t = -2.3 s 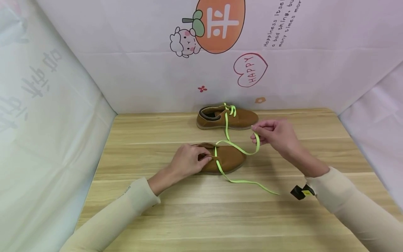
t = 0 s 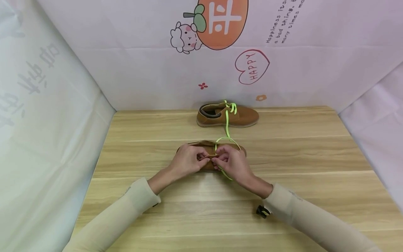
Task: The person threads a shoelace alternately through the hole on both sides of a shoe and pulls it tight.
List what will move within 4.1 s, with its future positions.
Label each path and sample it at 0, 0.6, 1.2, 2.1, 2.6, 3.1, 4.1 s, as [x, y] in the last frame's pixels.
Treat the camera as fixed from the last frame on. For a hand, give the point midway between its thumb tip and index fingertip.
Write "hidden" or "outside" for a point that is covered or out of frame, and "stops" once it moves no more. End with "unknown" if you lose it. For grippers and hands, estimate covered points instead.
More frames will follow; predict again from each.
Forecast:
neon green shoelace: [218, 147] [218, 147] [217, 147] [220, 165] [219, 162] [219, 158] [218, 153]
right hand: [217, 158] [218, 160] [216, 159] [216, 160] [220, 139] [228, 121] [230, 103]

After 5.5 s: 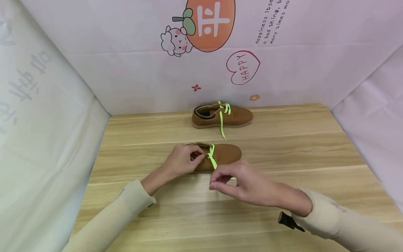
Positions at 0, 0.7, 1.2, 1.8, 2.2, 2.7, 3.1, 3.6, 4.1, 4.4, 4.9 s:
left hand: [207, 156] [206, 140] [207, 144] stops
right hand: [216, 188] [211, 213] [221, 208] [248, 189] [266, 187] [274, 195] [274, 193] [272, 183] [270, 172] [268, 161] [265, 149]

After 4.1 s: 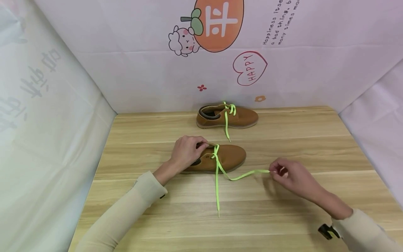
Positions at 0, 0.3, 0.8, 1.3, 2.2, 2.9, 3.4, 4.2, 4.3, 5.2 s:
right hand: [275, 174] [273, 163] [270, 151] [265, 148] [250, 147] [235, 146] [229, 144] [221, 142] [221, 143] [216, 145]

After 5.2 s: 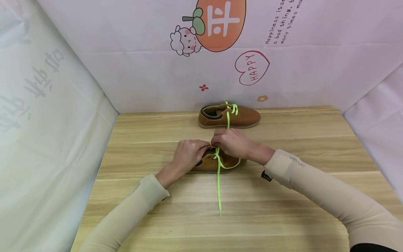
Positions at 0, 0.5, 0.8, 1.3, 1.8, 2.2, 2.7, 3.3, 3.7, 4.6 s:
right hand: [218, 145] [219, 143] [218, 141] [215, 146] [214, 145] [215, 140] [212, 128] [206, 124] [208, 125] [212, 128]

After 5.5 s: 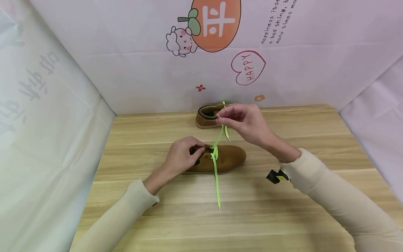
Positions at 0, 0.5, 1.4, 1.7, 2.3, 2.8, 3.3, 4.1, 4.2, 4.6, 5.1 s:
neon green shoelace: [215, 156] [215, 157] [216, 160] [216, 161] [217, 170] [218, 172] stops
left hand: [208, 148] [208, 159] [207, 162] stops
right hand: [223, 121] [223, 126] [215, 143] [215, 148] [216, 154] [214, 156] [214, 158] [212, 159] stops

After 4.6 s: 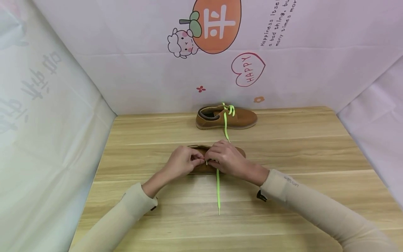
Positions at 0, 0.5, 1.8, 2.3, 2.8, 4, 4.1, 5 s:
neon green shoelace: [218, 174] [217, 174] [213, 160] stops
left hand: [208, 162] [208, 163] [208, 162] [208, 162] [208, 161] [207, 147] stops
right hand: [210, 162] [210, 161] [198, 200] [195, 206] [198, 206] [221, 206] [222, 206] [219, 204]

